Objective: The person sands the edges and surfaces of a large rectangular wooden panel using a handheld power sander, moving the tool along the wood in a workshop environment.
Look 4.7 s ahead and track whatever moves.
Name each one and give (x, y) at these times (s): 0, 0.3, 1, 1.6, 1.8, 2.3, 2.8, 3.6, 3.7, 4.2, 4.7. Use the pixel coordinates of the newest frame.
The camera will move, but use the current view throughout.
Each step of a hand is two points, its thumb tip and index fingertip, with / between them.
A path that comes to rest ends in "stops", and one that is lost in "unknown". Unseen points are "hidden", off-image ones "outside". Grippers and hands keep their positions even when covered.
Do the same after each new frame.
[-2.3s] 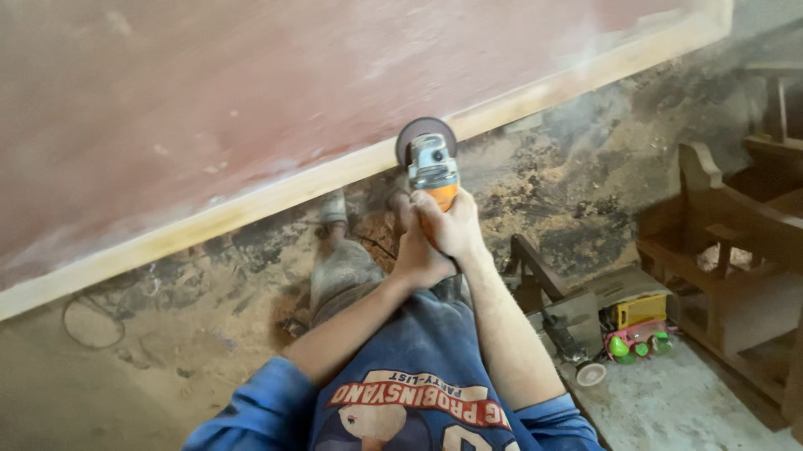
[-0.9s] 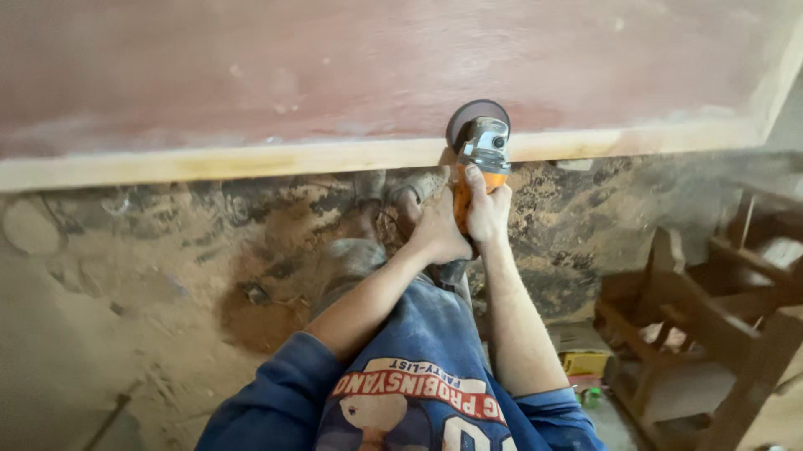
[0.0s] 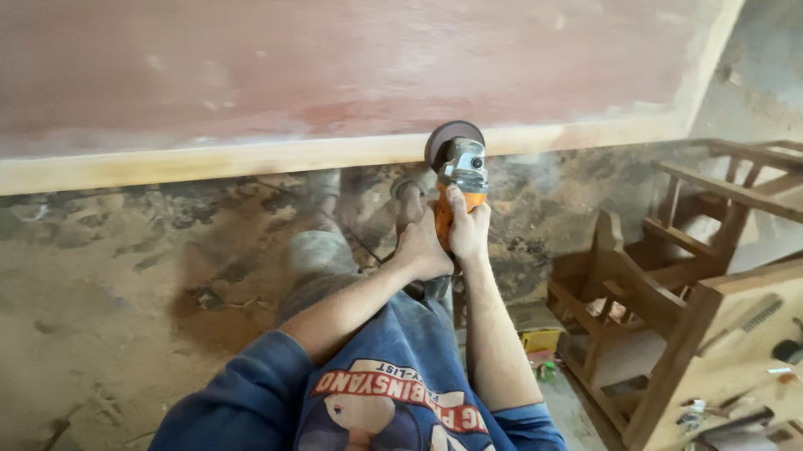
orange and silver angle grinder with sanding disc: (462, 183) (536, 178) (636, 165) (661, 164) (630, 155) (574, 152) (473, 165) (563, 165) (588, 171) (663, 164) (598, 158)
left hand: (450, 264)/(437, 209) (523, 255)/(506, 207) (626, 237)/(603, 194) (636, 234)/(620, 187) (617, 228)/(598, 182) (563, 230)/(545, 181) (477, 244)/(469, 198) (568, 240)/(569, 196) (576, 239)/(579, 192) (637, 233)/(628, 171) (580, 231)/(568, 179)
right hand: (453, 189)/(445, 191) (528, 184)/(517, 187) (632, 171)/(617, 171) (663, 160)/(641, 165) (626, 156)/(608, 161) (569, 156)/(556, 162) (470, 181)/(464, 177) (560, 178)/(544, 172) (584, 177)/(567, 174) (663, 161)/(642, 169) (594, 160)/(578, 165)

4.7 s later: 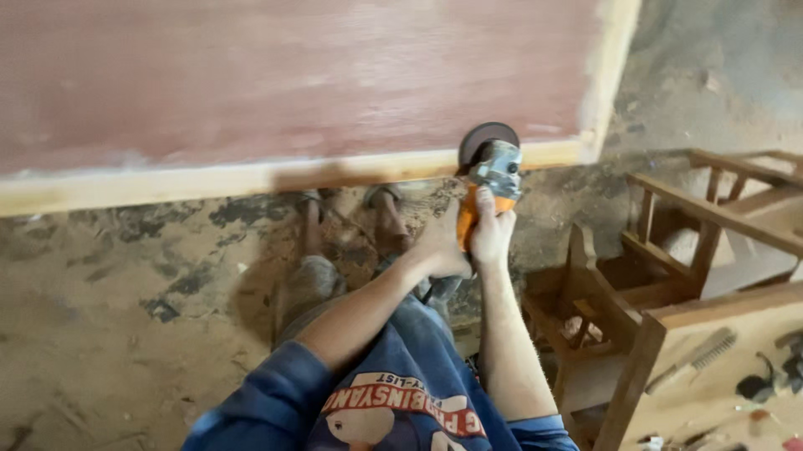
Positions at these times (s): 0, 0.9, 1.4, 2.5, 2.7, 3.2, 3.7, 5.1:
orange and silver angle grinder with sanding disc: (491, 189) (257, 200) (394, 208) (568, 193) (492, 190) (329, 200) (443, 206) (320, 194)
left hand: (469, 270)/(462, 211) (294, 281)/(269, 225) (397, 289)/(378, 234) (532, 270)/(525, 198) (484, 262)/(470, 209) (365, 268)/(336, 217) (447, 283)/(427, 223) (325, 282)/(311, 216)
right hand: (484, 192)/(475, 195) (235, 218)/(248, 212) (379, 218)/(378, 212) (564, 189)/(545, 193) (482, 195)/(475, 195) (309, 217)/(318, 207) (429, 215)/(425, 214) (305, 206)/(307, 204)

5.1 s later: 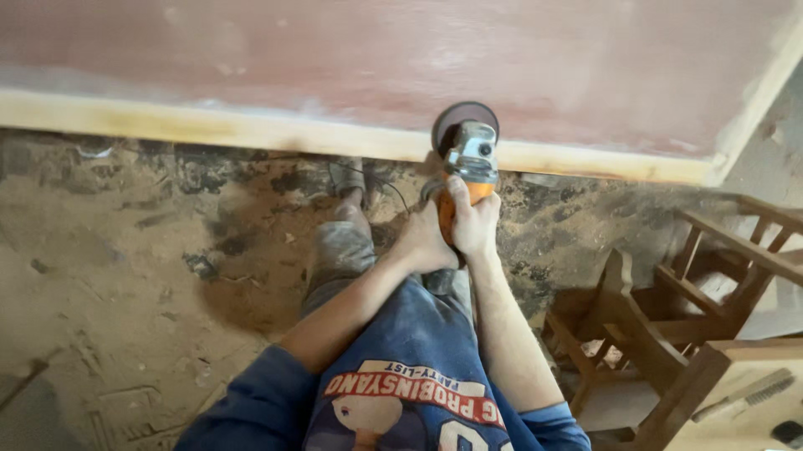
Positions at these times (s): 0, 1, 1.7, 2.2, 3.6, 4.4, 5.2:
orange and silver angle grinder with sanding disc: (469, 173) (546, 199) (573, 189) (428, 160) (559, 196) (395, 158) (287, 165)
left hand: (460, 258)/(448, 193) (520, 279)/(516, 221) (540, 269)/(532, 215) (411, 252)/(406, 193) (543, 275)/(540, 220) (394, 243)/(386, 170) (313, 252)/(299, 187)
right hand: (456, 182)/(451, 180) (535, 205)/(526, 206) (567, 193)/(552, 195) (418, 168)/(413, 176) (549, 203)/(540, 201) (383, 169)/(383, 169) (260, 179)/(281, 179)

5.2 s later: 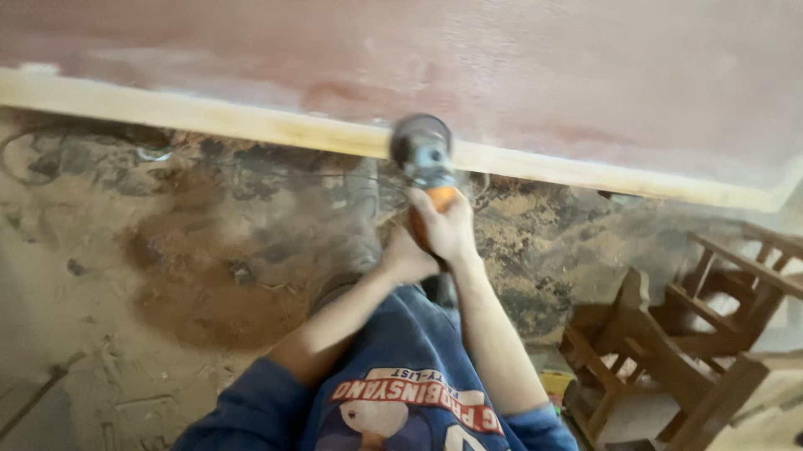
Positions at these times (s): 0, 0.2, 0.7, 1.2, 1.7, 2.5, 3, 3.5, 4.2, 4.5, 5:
orange and silver angle grinder with sanding disc: (430, 180) (498, 206) (646, 235) (750, 248) (696, 234) (681, 226) (527, 199) (412, 192) (645, 231) (571, 209) (307, 162)
left hand: (446, 259)/(429, 200) (485, 281)/(477, 228) (614, 299)/(611, 248) (715, 303)/(710, 255) (712, 308)/(704, 252) (659, 294)/(656, 243) (524, 276)/(515, 218) (442, 264)/(423, 215) (610, 296)/(600, 244) (553, 286)/(550, 231) (338, 245)/(328, 210)
right hand: (416, 192)/(423, 192) (488, 212)/(482, 211) (643, 236)/(626, 234) (752, 249)/(727, 246) (690, 245)/(678, 245) (678, 228)/(658, 229) (515, 207)/(510, 205) (407, 211)/(415, 196) (653, 232)/(633, 222) (568, 214)/(551, 216) (287, 174)/(294, 191)

